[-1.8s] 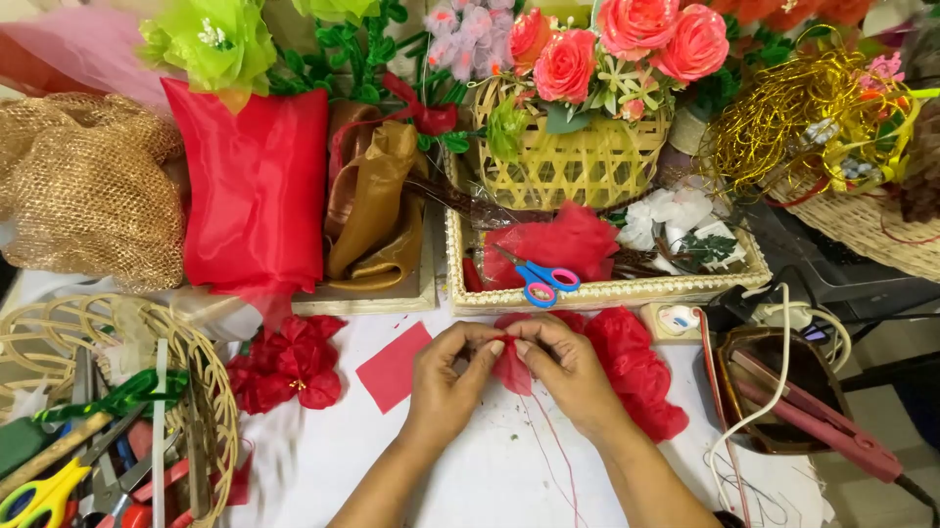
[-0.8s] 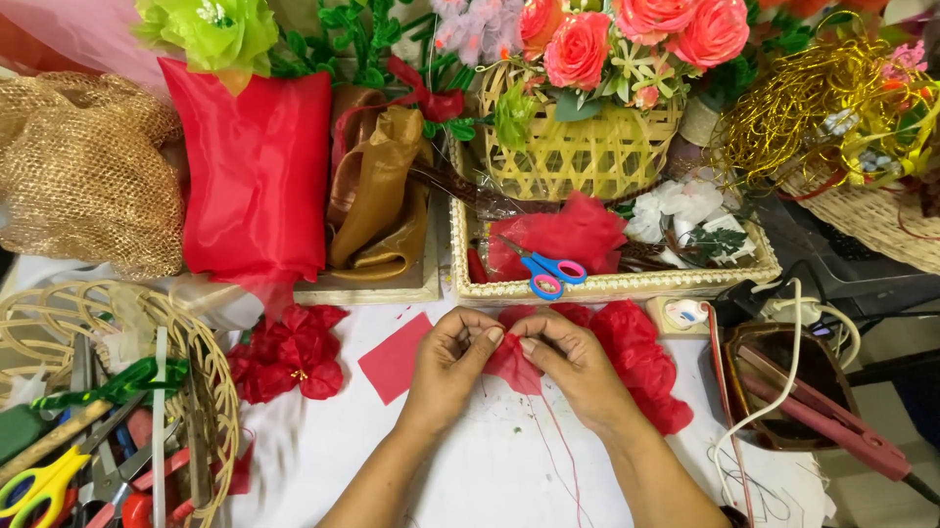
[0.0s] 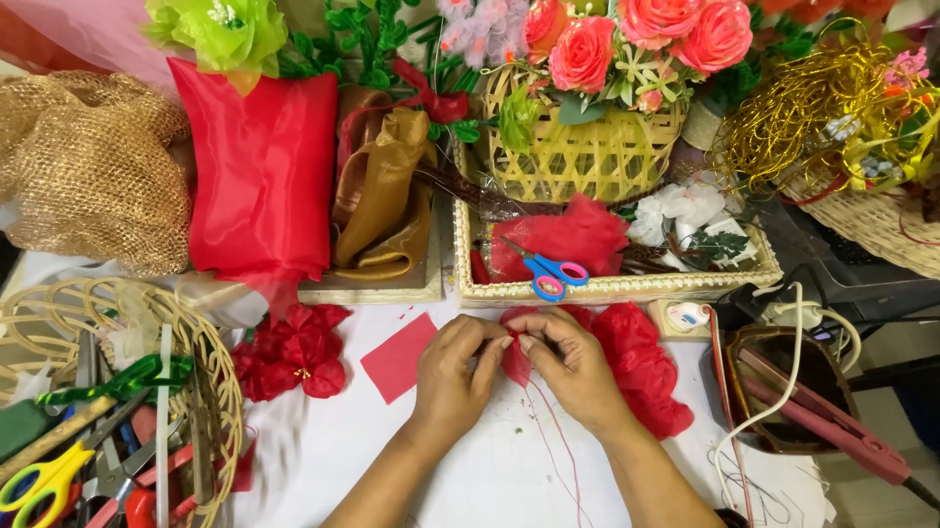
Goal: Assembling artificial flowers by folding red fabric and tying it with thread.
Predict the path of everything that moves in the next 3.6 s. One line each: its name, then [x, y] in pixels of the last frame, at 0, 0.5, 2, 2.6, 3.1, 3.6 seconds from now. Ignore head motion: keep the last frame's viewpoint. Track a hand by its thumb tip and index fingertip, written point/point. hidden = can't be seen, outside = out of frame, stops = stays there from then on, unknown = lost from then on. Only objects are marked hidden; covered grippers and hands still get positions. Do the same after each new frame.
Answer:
small sheer red fabric petal: [515, 361] [513, 360] [510, 362] [515, 365] [501, 342] [502, 337]
right hand: [521, 341]/[507, 322] [524, 342]/[510, 327] [517, 345]/[511, 335] [518, 342]/[523, 331] [523, 337]/[530, 333] [518, 348]/[521, 333]

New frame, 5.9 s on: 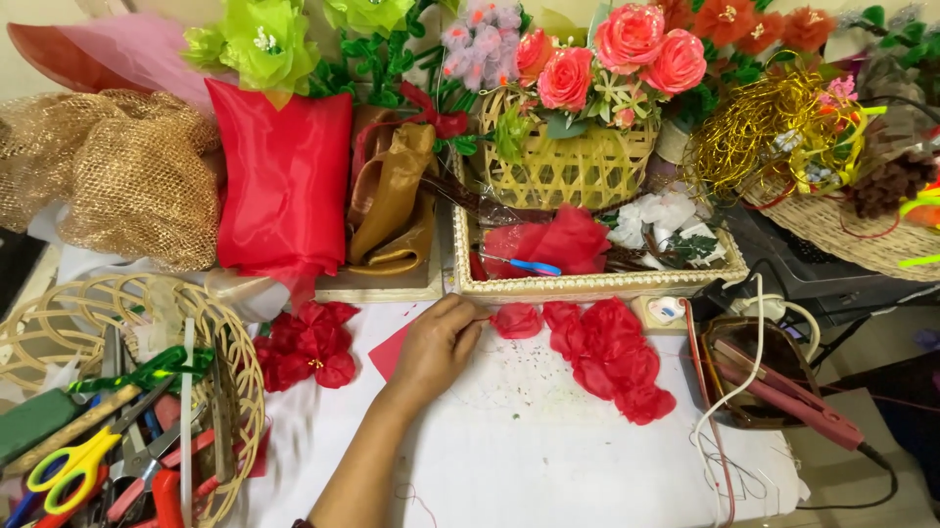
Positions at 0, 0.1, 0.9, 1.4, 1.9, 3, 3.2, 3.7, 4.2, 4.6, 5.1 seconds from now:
needle with red thread: hidden hidden hidden hidden [538, 392] [540, 395] [539, 393] [539, 399] [546, 416] [542, 390] [542, 389]
left hand: [479, 326]/[484, 324] [477, 323]/[484, 321] [473, 320]/[481, 315] [475, 317]/[478, 309] [482, 321]/[483, 311] [489, 334]/[488, 318] [491, 336]/[492, 318] [492, 340]/[493, 320] [485, 334]/[489, 317] [500, 350]/[501, 320] [495, 339]/[497, 314]

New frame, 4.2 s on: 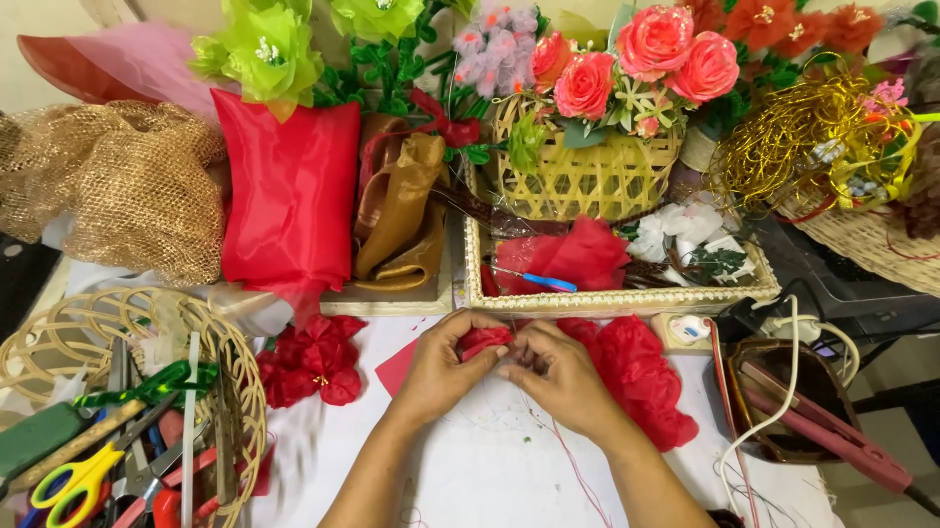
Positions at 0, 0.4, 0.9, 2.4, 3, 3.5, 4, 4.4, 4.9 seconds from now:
small sheer red fabric petal: [485, 340] [493, 345] [492, 343] [494, 348] [495, 353] stops
needle with red thread: [561, 437] [558, 411] [558, 410] [556, 414] [554, 410] [553, 405] [556, 410] stops
left hand: [498, 349]/[502, 332] [514, 366]/[515, 335] [509, 354]/[511, 328] [506, 346]/[508, 339] [506, 345]/[512, 342] [499, 340]/[504, 338] [499, 344]/[503, 342] stops
right hand: [499, 371]/[503, 355] [528, 336]/[525, 334] [525, 336]/[522, 335] [528, 333]/[527, 335] [531, 331]/[529, 334] [551, 324]/[537, 305] [527, 342]/[517, 337] [527, 341]/[516, 339] [520, 346]/[514, 342]

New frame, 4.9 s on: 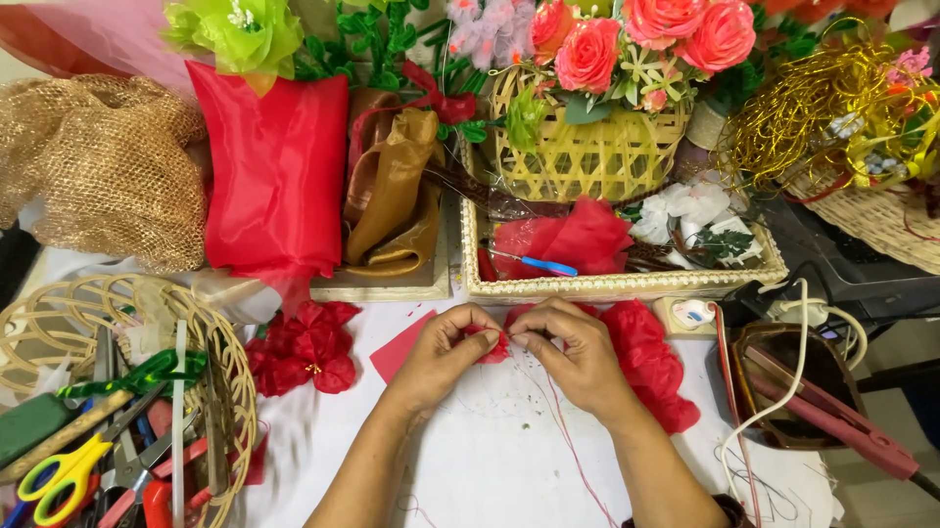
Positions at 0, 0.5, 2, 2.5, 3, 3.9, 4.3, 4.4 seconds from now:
small sheer red fabric petal: [492, 346] [487, 346] [480, 329] [475, 323] [476, 330] [480, 341] stops
needle with red thread: [555, 403] [563, 429] hidden hidden [520, 416] [543, 408] stops
left hand: [502, 337]/[506, 337] [508, 347]/[511, 341] [490, 330]/[496, 325] [483, 322]/[488, 319] [483, 324]/[490, 322] [487, 331]/[489, 332] stops

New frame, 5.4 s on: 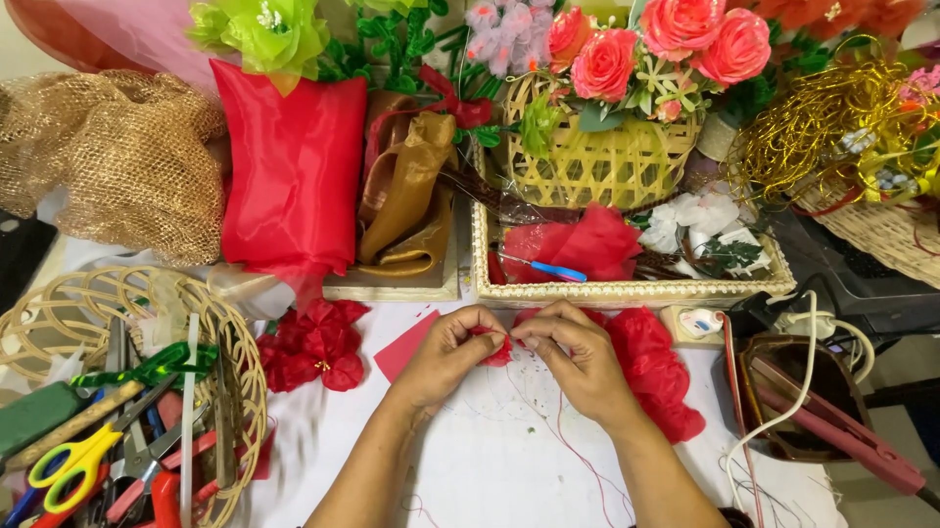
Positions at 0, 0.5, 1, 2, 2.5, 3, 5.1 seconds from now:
left hand: [505, 337]/[506, 338] [512, 345]/[517, 341] [500, 342]/[507, 342] [496, 326]/[502, 326] [494, 321]/[499, 321] [498, 330]/[503, 330] [500, 341]/[503, 336]
right hand: [528, 335]/[512, 332] [514, 346]/[510, 331] [565, 338]/[560, 333] unknown

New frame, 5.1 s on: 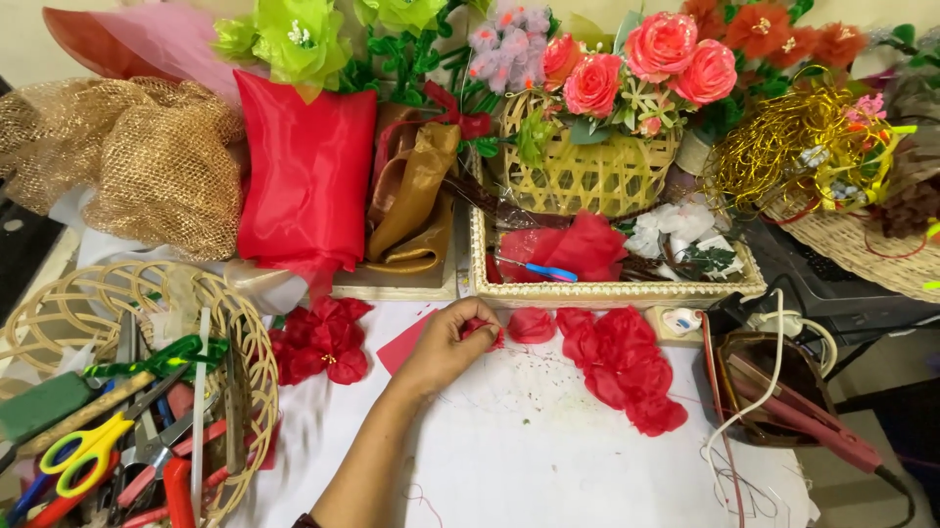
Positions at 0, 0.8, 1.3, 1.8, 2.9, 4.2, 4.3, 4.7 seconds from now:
needle with red thread: hidden hidden [601, 415] [501, 323] [533, 333] [565, 310] [559, 315] [536, 392]
left hand: [497, 336]/[500, 331] [497, 336]/[500, 333] [488, 321]/[493, 320] [487, 316]/[490, 319] [494, 324]/[495, 327] [496, 349]/[503, 349] [495, 346]/[501, 346] [478, 321]/[483, 323]

